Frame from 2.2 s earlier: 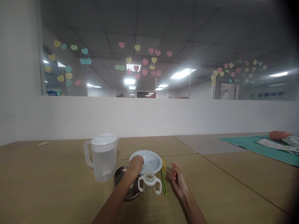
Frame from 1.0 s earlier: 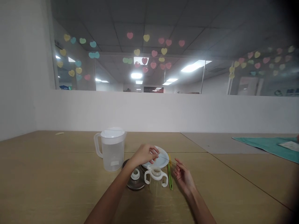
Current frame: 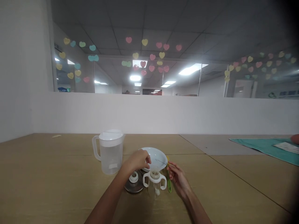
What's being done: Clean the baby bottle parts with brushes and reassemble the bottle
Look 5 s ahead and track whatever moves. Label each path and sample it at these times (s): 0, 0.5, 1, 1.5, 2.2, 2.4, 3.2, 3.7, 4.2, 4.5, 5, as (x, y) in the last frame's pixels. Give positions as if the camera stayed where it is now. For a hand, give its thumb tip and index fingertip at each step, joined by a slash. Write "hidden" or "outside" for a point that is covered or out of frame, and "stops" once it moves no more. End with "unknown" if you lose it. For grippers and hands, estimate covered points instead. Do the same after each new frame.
weighted bottle straw: (156, 183) (156, 183) hidden hidden (155, 185) (155, 185) (157, 189) stops
white screw collar ring: (134, 178) (132, 170) (175, 172) (175, 168) (171, 173) (171, 174) (161, 171) (157, 172) stops
clear silicone nipple: (134, 174) hidden hidden hidden (172, 170) (171, 170) (163, 169) (157, 167) stops
left hand: (148, 169)/(150, 165) (133, 167)/(136, 164) (181, 184)/(181, 184) (176, 180)/(178, 179) (154, 171)/(163, 168) (152, 169)/(162, 167) (156, 176)/(160, 158) (151, 178)/(161, 164) (161, 170)/(162, 162) (155, 170)/(165, 162) (156, 174)/(164, 156)
right hand: (169, 165)/(169, 162) (170, 167)/(172, 165) (173, 171)/(174, 167) (172, 172)/(177, 169) (167, 170)/(169, 167) (166, 170)/(168, 167) (158, 169)/(160, 164) (154, 171)/(155, 164) (152, 173)/(161, 160) stops

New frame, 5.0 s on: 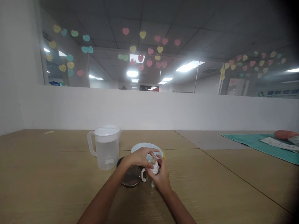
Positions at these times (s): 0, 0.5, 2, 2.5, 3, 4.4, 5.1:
clear bottle cap: (130, 163) (130, 163) (130, 163) (130, 163) (151, 161) (154, 159) (145, 152)
left hand: (153, 168)/(160, 151) (153, 167)/(153, 150) (150, 170)/(153, 159) (128, 164)/(129, 160) (146, 167)/(149, 161) (151, 171)/(153, 159) (137, 153)/(145, 148)
right hand: (148, 167)/(156, 155) (148, 168)/(156, 155) (145, 168)/(153, 158) (147, 167)/(151, 161) (146, 169)/(156, 154) stops

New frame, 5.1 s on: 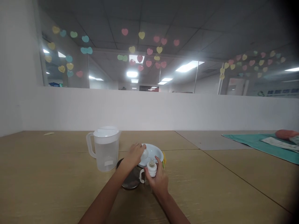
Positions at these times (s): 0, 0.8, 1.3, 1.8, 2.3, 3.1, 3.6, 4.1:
weighted bottle straw: hidden hidden hidden hidden hidden (153, 177) (161, 149) (157, 156)
white screw collar ring: (152, 169) (152, 169) (152, 169) (153, 171) (154, 168) (147, 149) (143, 148) (144, 149)
clear silicone nipple: (152, 164) (152, 163) (153, 163) (153, 163) (153, 163) (146, 145) (143, 144) (144, 146)
left hand: (137, 155)/(145, 149) (149, 165)/(158, 158) (151, 165)/(152, 164) (152, 160)/(152, 162) (154, 160)/(153, 160) (146, 140)/(144, 143) (142, 138)/(141, 142) (144, 140)/(143, 143)
right hand: (147, 167)/(155, 156) (147, 167)/(155, 156) (147, 168)/(154, 158) (148, 169)/(155, 158) (147, 167)/(156, 157) (152, 162)/(153, 160) (165, 144)/(168, 144) (158, 151)/(159, 151)

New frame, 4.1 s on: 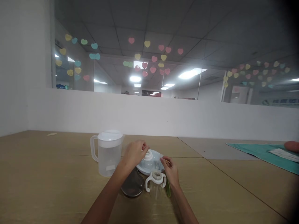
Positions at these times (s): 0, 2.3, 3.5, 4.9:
white screw collar ring: (148, 156) (152, 168) stops
translucent plastic pitcher: (110, 154) hidden (125, 145) (112, 153)
baby bottle with white handles: (156, 185) (151, 187) (150, 185) (149, 183)
right hand: (162, 158)/(162, 158) (159, 175)/(156, 169) (155, 176)/(152, 170) (156, 174)/(153, 170)

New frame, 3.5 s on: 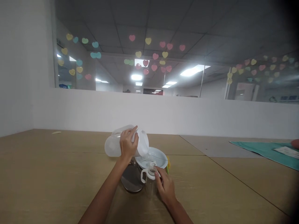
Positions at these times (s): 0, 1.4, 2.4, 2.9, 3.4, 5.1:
weighted bottle straw: hidden hidden hidden hidden (146, 144) (136, 158)
translucent plastic pitcher: (126, 142) (114, 150) stops
yellow sponge brush with green handle: (169, 167) (169, 167) (174, 166) (168, 157) (158, 161) (162, 156)
left hand: (137, 134)/(139, 127) (102, 132)/(102, 129) (148, 155)/(148, 157) (152, 157)/(151, 153) (151, 143)/(153, 144) (142, 149)/(144, 146)
right hand: (156, 172)/(153, 167) (157, 171)/(154, 167) (173, 171)/(172, 171) (170, 163)/(169, 159) (162, 166)/(163, 164) (169, 162)/(169, 163)

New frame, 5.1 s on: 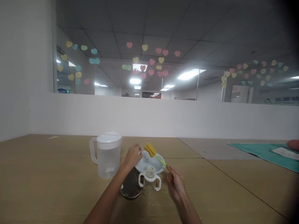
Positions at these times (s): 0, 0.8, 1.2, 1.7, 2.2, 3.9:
weighted bottle straw: (133, 161) (123, 172) (124, 174) (123, 178) (122, 182) (122, 182)
white screw collar ring: (151, 169) (151, 169) (151, 169) hidden hidden (140, 162)
clear silicone nipple: hidden hidden hidden (145, 158) (128, 179) (131, 182)
left hand: (139, 152)/(141, 150) (130, 170)/(134, 153) (132, 169)/(139, 156) (144, 160)/(146, 159) (130, 173)/(132, 171) (139, 168)/(142, 162)
right hand: (166, 165)/(166, 166) (169, 166)/(171, 168) (170, 166)/(172, 168) (170, 167)/(171, 169) (172, 168)/(173, 167) unknown

